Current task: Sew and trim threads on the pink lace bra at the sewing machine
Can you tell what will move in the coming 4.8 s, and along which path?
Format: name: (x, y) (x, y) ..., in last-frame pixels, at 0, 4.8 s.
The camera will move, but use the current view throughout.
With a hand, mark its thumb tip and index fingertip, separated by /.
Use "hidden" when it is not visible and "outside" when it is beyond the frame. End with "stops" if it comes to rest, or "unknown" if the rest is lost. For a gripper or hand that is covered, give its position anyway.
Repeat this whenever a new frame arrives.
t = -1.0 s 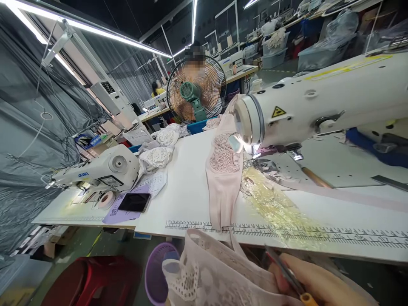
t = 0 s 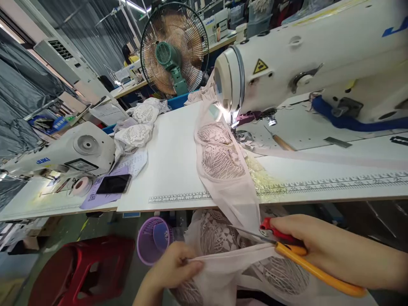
scissors with yellow and red handles: (280, 243) (284, 269)
pink lace bra: (229, 268) (256, 288)
left hand: (202, 260)/(190, 269) (255, 275)/(255, 268)
right hand: (272, 243)/(282, 254) (271, 273)/(283, 275)

